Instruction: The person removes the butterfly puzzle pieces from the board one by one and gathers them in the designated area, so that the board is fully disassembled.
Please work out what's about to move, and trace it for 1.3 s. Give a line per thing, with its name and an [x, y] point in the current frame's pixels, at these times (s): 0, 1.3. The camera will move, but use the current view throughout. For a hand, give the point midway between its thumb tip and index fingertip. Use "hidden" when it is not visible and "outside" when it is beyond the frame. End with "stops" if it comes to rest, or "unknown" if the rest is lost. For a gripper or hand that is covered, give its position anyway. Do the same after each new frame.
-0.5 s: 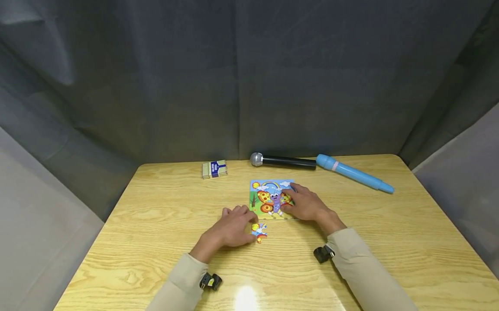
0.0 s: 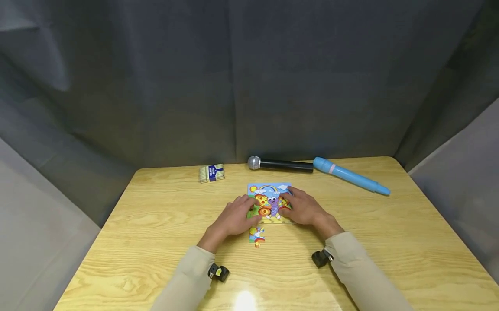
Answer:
left hand: [266, 210] [270, 192]

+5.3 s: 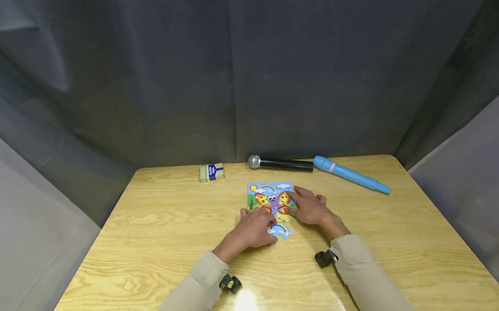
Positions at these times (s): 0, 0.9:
left hand: [282, 230] [282, 204]

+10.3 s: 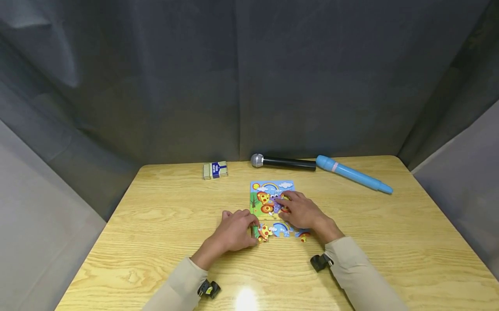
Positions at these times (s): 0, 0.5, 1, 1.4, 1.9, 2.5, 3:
tree and wing puzzle piece: [262, 232] [262, 247] [261, 251] stops
left hand: [265, 232] [263, 247] [266, 248] [270, 220] [271, 204] [277, 199] [277, 199]

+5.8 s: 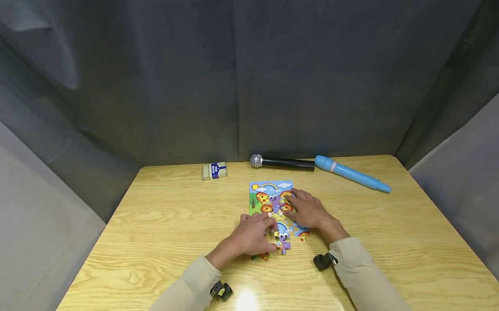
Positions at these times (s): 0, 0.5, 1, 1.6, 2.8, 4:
left hand: [282, 237] [282, 248] [285, 225] [285, 204] [288, 199] [286, 200]

